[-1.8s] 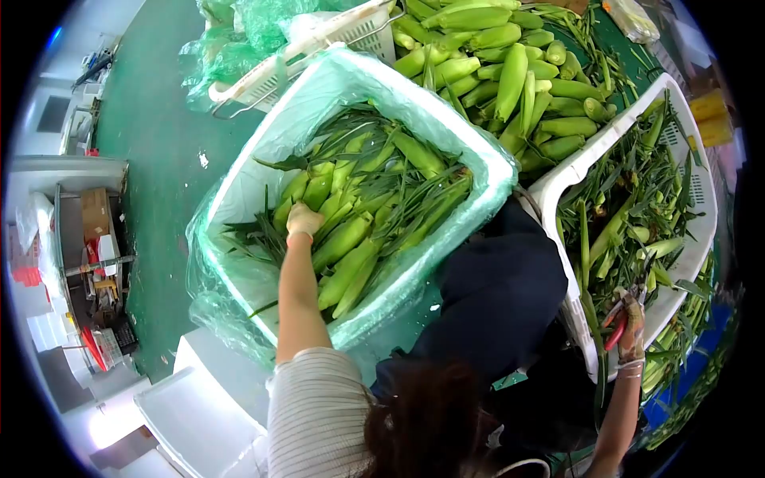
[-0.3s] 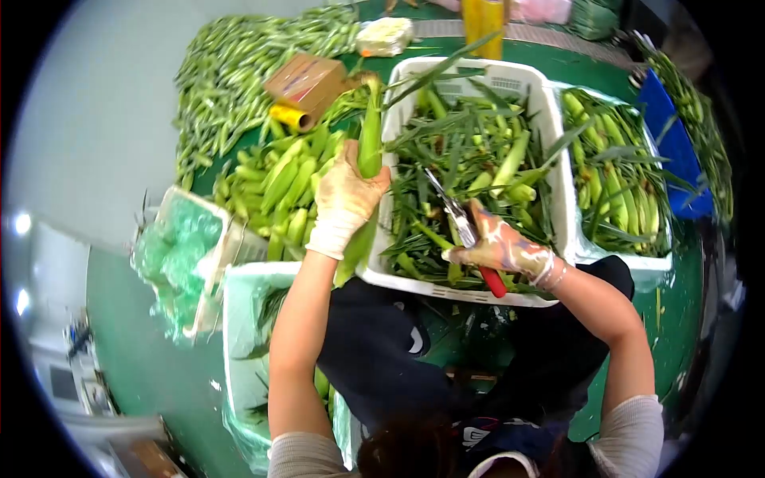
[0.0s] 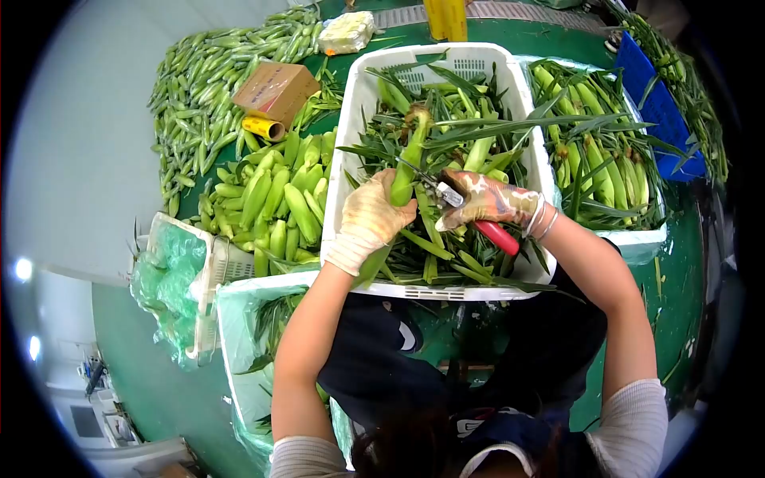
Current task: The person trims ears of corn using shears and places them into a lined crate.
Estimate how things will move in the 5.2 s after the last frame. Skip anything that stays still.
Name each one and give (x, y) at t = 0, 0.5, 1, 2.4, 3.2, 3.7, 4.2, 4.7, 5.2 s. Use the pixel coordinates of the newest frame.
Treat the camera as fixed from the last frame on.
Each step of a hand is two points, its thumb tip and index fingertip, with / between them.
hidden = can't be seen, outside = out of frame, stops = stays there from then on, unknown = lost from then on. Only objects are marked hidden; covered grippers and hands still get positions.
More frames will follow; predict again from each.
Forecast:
red-handled shears: (460, 206) (468, 206) (495, 179) (499, 170) (481, 211) (409, 251) (471, 179) (476, 181) (468, 231)
green ear of corn: (394, 201) (373, 186) (380, 178) (274, 179) (285, 188) stops
green ear of corn: (319, 382) (319, 382) (319, 382) (319, 382) (310, 376) (302, 227) (388, 186) (422, 141) (408, 191)
left hand: (409, 203)/(388, 169) (405, 152)/(395, 134) (343, 128)/(350, 132) (238, 197)/(252, 187) (319, 385)/(303, 380) (299, 245)/(286, 212) (366, 183)/(385, 156) (414, 146)/(387, 126) (427, 171)/(408, 148)
right hand: (441, 229)/(441, 200) (451, 231)/(457, 205) (473, 196)/(480, 191) (478, 167)/(488, 147) (470, 225)/(469, 193) (390, 271)/(403, 242) (453, 187)/(446, 200) (450, 208)/(466, 171) (446, 247)/(458, 209)

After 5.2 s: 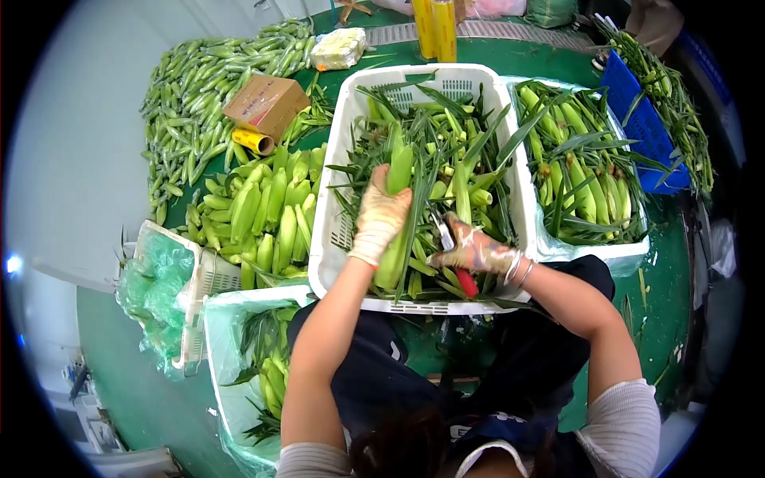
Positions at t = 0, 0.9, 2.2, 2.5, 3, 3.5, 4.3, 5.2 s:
red-handled shears: (452, 249) (441, 160) (486, 218) (437, 265) (423, 223) (475, 166) (439, 224) (431, 242)
green ear of corn: hidden hidden (316, 404) (251, 348) (352, 207) (386, 179) (369, 213) (364, 217)
left hand: (413, 191)/(395, 168) (411, 195)/(408, 185) (327, 416)/(316, 411) (269, 364)/(255, 347) (355, 242)/(338, 206) (377, 201)/(370, 155) (308, 181)/(331, 174) (387, 206)/(373, 189)
right hand: (431, 263)/(442, 227) (417, 175)/(422, 176) (469, 216)/(473, 198) (427, 278)/(426, 236) (409, 244)/(423, 208) (448, 183)/(443, 173) (431, 230)/(435, 206) (418, 256)/(429, 230)

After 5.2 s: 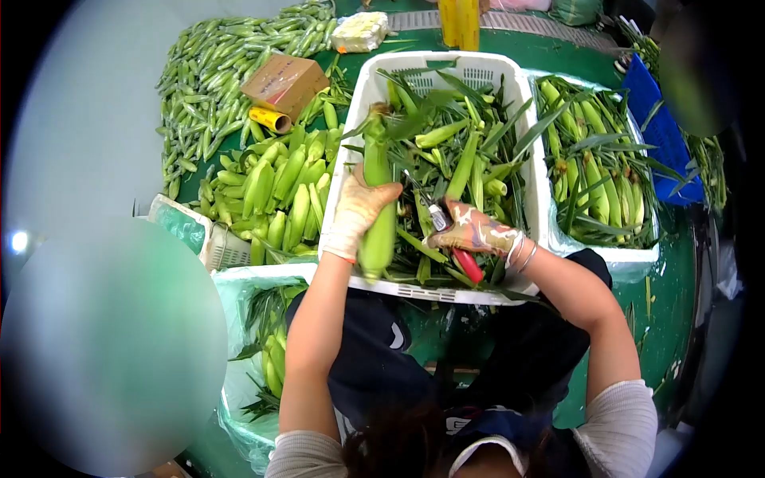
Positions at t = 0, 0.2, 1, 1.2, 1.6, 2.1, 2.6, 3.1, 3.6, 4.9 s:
red-handled shears: (443, 227) (445, 213) (456, 205) (458, 214) (476, 231) (476, 241) (510, 257) (473, 258) (411, 224) (448, 202)
green ear of corn: (378, 197) (383, 205) (312, 168) (262, 163) hidden hidden hidden hidden hidden hidden
green ear of corn: hidden hidden hidden hidden hidden (313, 405) (308, 405) (233, 352) (327, 147) (358, 188)
left hand: (401, 188)/(388, 171) (401, 210)/(381, 181) (281, 157)/(286, 149) (246, 169)/(252, 165) (257, 334)/(261, 338) (316, 402)/(313, 412) (312, 401)/(314, 407) (215, 354)/(209, 346) (269, 144)/(293, 145) (374, 171)/(357, 158)
right hand: (429, 241)/(442, 215) (433, 232)/(446, 203) (444, 229)/(446, 210) (447, 226)/(449, 218) (461, 229)/(465, 217) (466, 249)/(469, 227) (497, 266)/(501, 247) (466, 270)/(465, 224) (391, 243)/(418, 188) (440, 226)/(457, 190)

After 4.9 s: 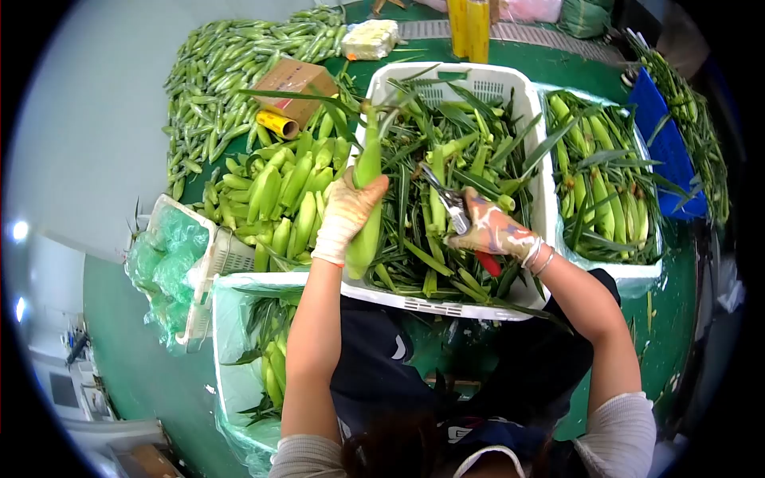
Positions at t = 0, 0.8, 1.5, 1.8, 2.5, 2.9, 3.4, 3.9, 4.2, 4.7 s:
red-handled shears: (459, 217) (464, 231) (462, 232) (466, 241) (409, 305) (445, 238) (491, 246) (493, 226) (491, 257) (444, 247)
green ear of corn: (365, 197) (391, 246) (326, 148) (309, 123) stops
green ear of corn: hidden hidden (290, 333) (290, 333) (244, 295) (371, 233) (404, 241) (414, 242) (371, 196) (365, 178)
left hand: (385, 184)/(369, 170) (391, 233)/(422, 238) (237, 188)/(249, 174) (285, 348)/(283, 343) (260, 276)/(247, 254) (396, 227)/(380, 199) (423, 252)/(428, 217) (429, 256)/(439, 226) (338, 145)/(339, 156) (293, 168)/(313, 163)
right hand: (450, 241)/(468, 205) (459, 261)/(450, 243) (457, 239)/(457, 248) (460, 247)/(458, 245) (400, 333)/(403, 282) (431, 255)/(436, 211) (484, 278)/(484, 259) (484, 253)/(485, 253) (468, 268)/(477, 243) (417, 260)/(441, 235)

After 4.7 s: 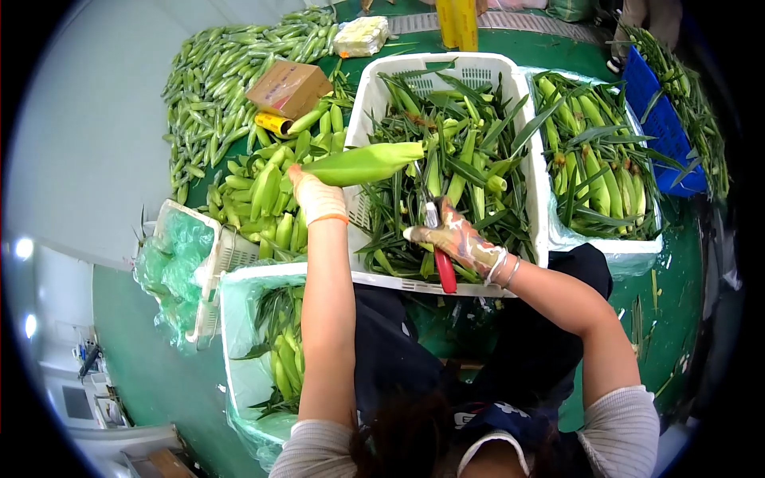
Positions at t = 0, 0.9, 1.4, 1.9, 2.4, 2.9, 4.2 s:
red-handled shears: (433, 225) (433, 132) (507, 161) (496, 188) (493, 225) (401, 259) (467, 199)
green ear of corn: (356, 165) (378, 207) (250, 186) hidden hidden hidden hidden
green ear of corn: hidden hidden hidden (322, 292) (292, 306) (253, 198) (398, 167)
left hand: (289, 161)/(308, 156) (370, 167)/(381, 169) (236, 198)/(248, 186) (314, 298)/(313, 295) (267, 303)/(274, 307) (198, 229)/(206, 232) (339, 187)/(351, 184)
right hand: (406, 237)/(431, 214) (404, 141)/(411, 138) (488, 158)/(497, 141) (483, 190)/(488, 179) (476, 237)/(480, 214) (389, 284)/(401, 239) (452, 209)/(465, 195)

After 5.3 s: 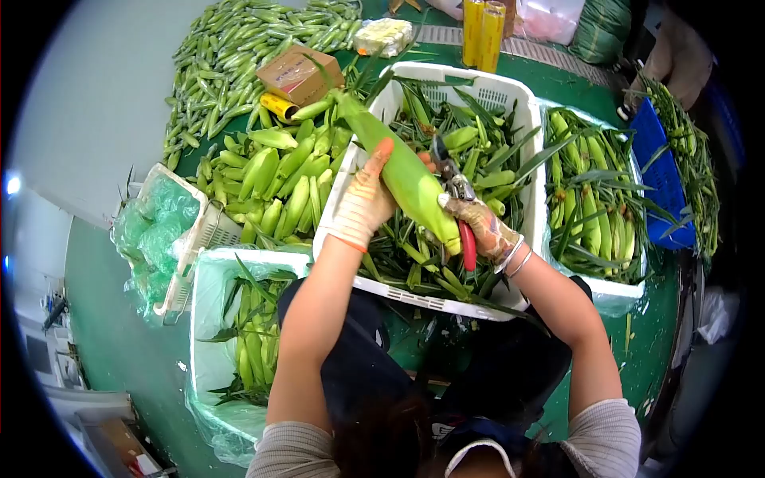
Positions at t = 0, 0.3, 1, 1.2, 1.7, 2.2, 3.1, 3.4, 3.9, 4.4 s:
red-handled shears: (459, 197) (440, 216) (478, 226) (476, 226) (501, 250) (491, 251) (473, 194) (466, 181) (448, 217) (464, 230)
green ear of corn: (398, 170) (368, 148) (311, 155) (93, 182) hidden hidden hidden hidden hidden hidden
green ear of corn: hidden hidden hidden hidden (309, 371) (307, 356) (445, 173) (434, 163) (371, 145) (346, 152)
left hand: (388, 145)/(404, 144) (384, 140)/(376, 137) (327, 198)/(286, 168) (93, 172)/(83, 192) (277, 334)/(276, 333) (302, 344)/(295, 347) (413, 259)/(398, 197) (422, 153)/(417, 133) (290, 122)/(302, 137) (261, 130)/(277, 145)
right hand: (440, 199)/(433, 200) (419, 233)/(428, 229) (460, 235)/(468, 200) (468, 245)/(471, 224) (487, 254)/(492, 240) (474, 256)/(480, 241) (471, 155)/(450, 157) (444, 191)/(471, 167) (428, 229)/(430, 211) (442, 222)/(453, 223)

